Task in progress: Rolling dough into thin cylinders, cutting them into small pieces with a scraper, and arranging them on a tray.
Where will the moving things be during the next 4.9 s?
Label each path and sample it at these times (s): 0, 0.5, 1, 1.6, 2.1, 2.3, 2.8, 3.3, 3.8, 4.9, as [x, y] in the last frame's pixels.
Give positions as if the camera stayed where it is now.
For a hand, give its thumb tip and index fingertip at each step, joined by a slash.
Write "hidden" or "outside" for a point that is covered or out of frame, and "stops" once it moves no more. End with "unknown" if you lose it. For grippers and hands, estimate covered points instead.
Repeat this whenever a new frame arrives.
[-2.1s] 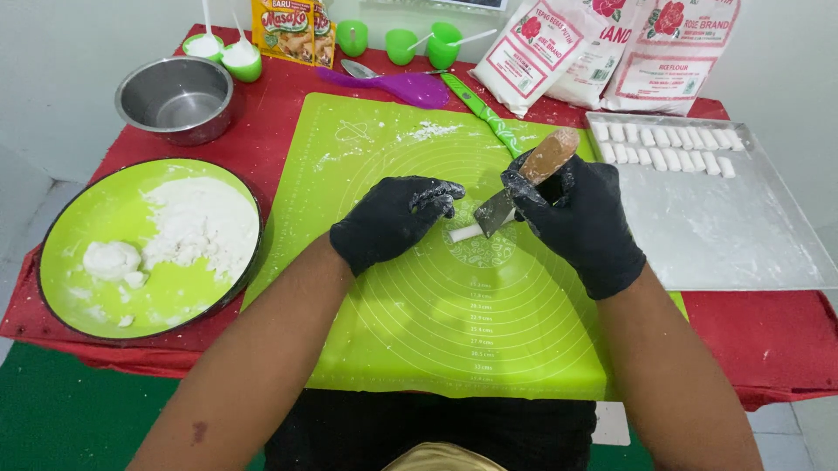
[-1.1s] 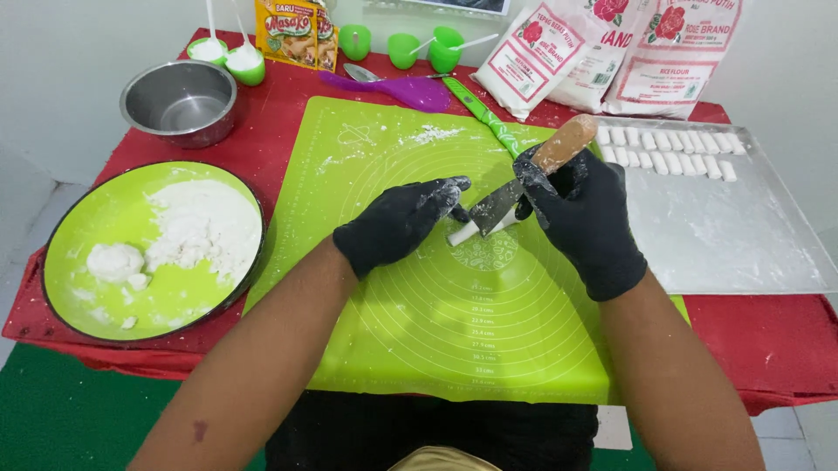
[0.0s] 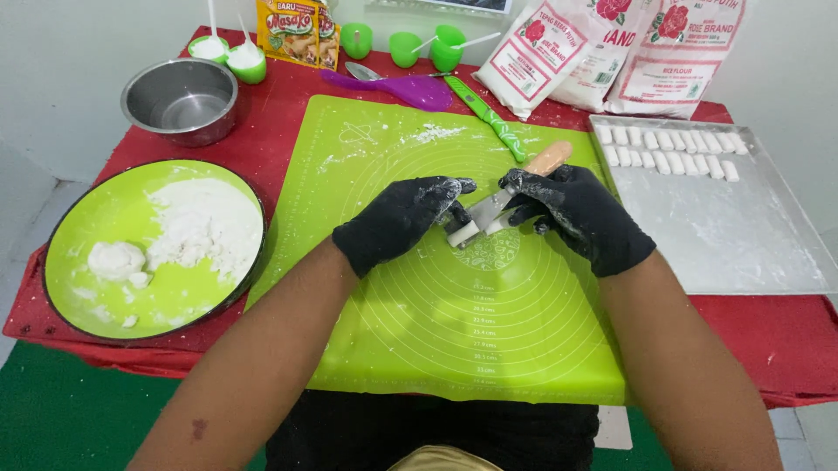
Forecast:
metal scraper with wooden handle: [513, 190] [519, 174] [510, 154] [511, 165] [571, 171] [696, 172] [774, 182] [761, 182] [761, 183] [639, 182]
small white dough cylinder: [462, 234] [475, 203] [454, 162] [445, 153] [540, 142] [679, 145] [767, 166] [757, 167] [753, 169] hidden
left hand: [456, 200]/[470, 180] [440, 169]/[460, 151] [467, 182]/[466, 191] [450, 168]/[462, 171] [458, 177]/[479, 185] [457, 183]/[479, 185] [456, 184]/[479, 184] [457, 185]/[480, 185] [457, 187]/[481, 185] [453, 194]/[472, 180]
right hand: [510, 172]/[514, 189] [529, 174]/[524, 160] [549, 149]/[530, 151] [524, 185]/[524, 142] [578, 202]/[573, 160] [707, 207]/[689, 163] [790, 216]/[770, 173] [785, 218]/[759, 176] [799, 222]/[756, 175] [647, 200]/[654, 167]

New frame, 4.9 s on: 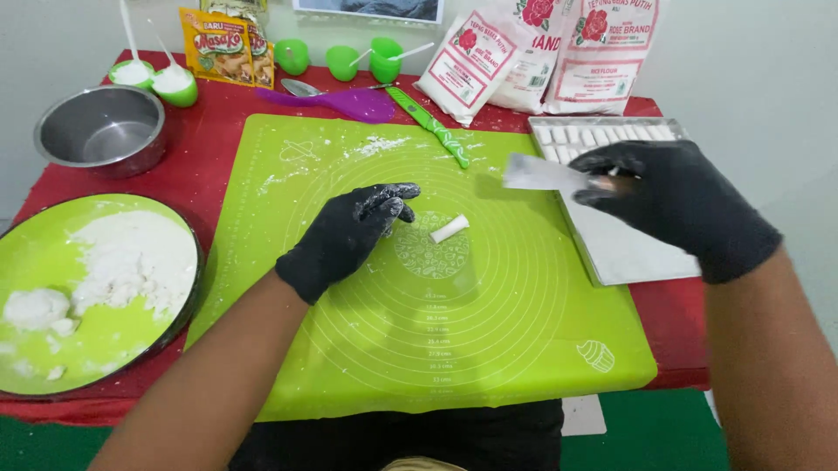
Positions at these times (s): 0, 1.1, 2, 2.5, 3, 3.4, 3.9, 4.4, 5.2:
metal scraper with wooden handle: [571, 181] [521, 170] [512, 177] [508, 176] [512, 171] [519, 168] [492, 188] [485, 194] [473, 146]
small white dough cylinder: [449, 229] [449, 229] [450, 228] [449, 228] [450, 227] [450, 226] [450, 226] [447, 227] [425, 135]
left hand: [395, 206]/[414, 191] [404, 217]/[412, 200] [404, 216]/[413, 201] [422, 225]/[423, 195] [441, 180]/[446, 176] [435, 192]/[446, 176] [429, 199]/[442, 173] [436, 183]/[448, 172] [452, 175]/[460, 164]
right hand: [580, 197]/[583, 165] [532, 132]/[540, 141] [523, 136]/[531, 146] [522, 134]/[530, 148] [523, 130]/[530, 140] [532, 128]/[537, 140] [494, 153]/[499, 157] [496, 164]/[495, 178] [516, 133]/[504, 140]

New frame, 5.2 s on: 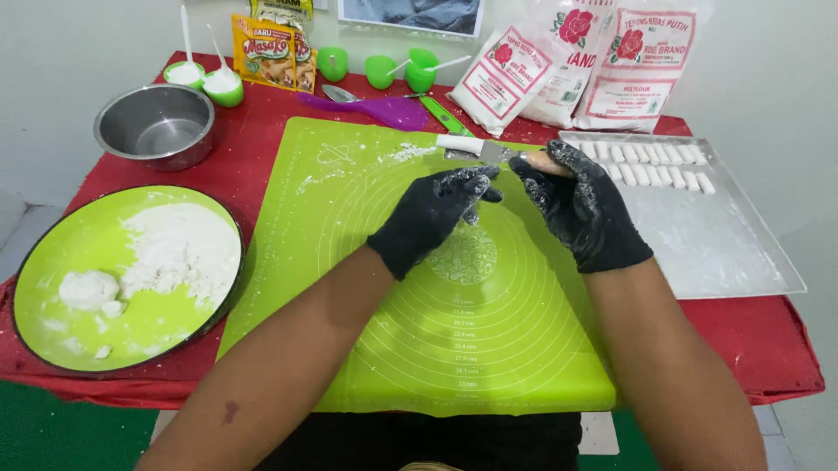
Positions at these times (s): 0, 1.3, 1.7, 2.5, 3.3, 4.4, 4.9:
metal scraper with wooden handle: [505, 157] [680, 181] [755, 190] [730, 189] [739, 199] [761, 201] [630, 178]
small white dough cylinder: [460, 144] [682, 156] [758, 174] [728, 173] [726, 183] [726, 195] [726, 195]
left hand: [485, 183]/[492, 174] [478, 195]/[494, 190] [481, 198]/[497, 196] [480, 196]/[497, 198] [480, 198]/[497, 197] [478, 199]/[496, 199] [468, 182]/[484, 173]
right hand: [549, 146]/[537, 152] [689, 208]/[681, 179] [777, 223]/[755, 187] [757, 225]/[729, 181] [767, 229]/[760, 223] [794, 202]/[793, 204] [653, 203]/[630, 167]

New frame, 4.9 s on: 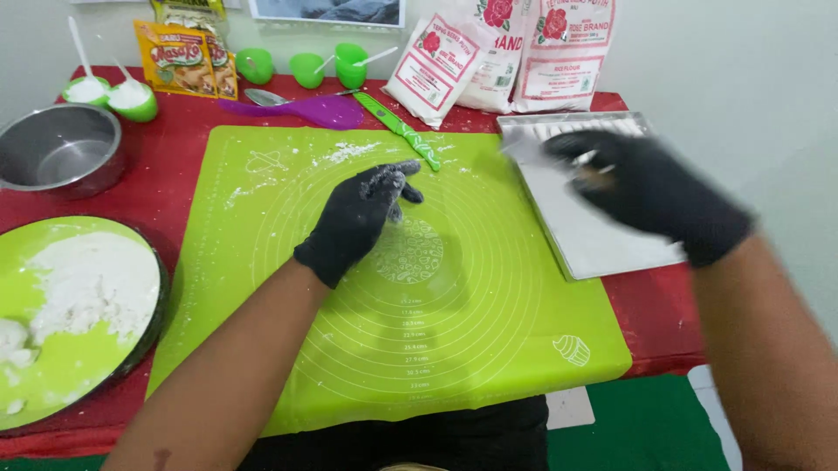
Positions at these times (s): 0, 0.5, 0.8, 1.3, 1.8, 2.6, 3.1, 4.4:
metal scraper with wooden handle: [560, 157] [424, 191] [412, 197] [388, 212] stops
left hand: [398, 178]/[416, 166] [349, 125]/[358, 106] [339, 237]/[325, 187] outside outside outside outside outside
right hand: [580, 180]/[555, 146] [445, 219]/[422, 188] [423, 217]/[405, 189] [99, 300]/[23, 276] [81, 332]/[1, 292] outside outside [136, 306]/[47, 300]

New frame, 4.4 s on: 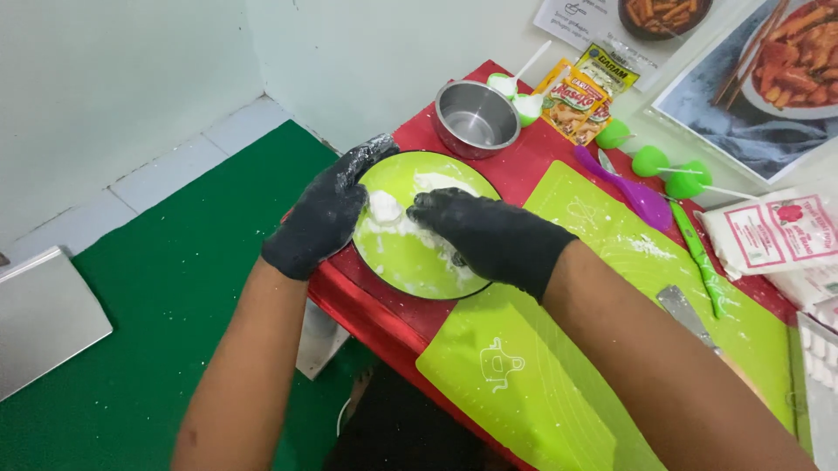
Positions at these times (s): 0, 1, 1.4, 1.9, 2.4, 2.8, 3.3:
left hand: [380, 190]/[399, 146] [370, 203]/[399, 147] [367, 206]/[395, 146] [366, 201]/[394, 146] [374, 200]/[399, 152] [373, 202]/[399, 151] [381, 200]/[403, 156]
right hand: [459, 259]/[421, 216] [438, 255]/[422, 215] [451, 271]/[434, 217] [429, 248]/[426, 227] [457, 257]/[422, 243] [442, 242]/[426, 233] [435, 234]/[428, 218]

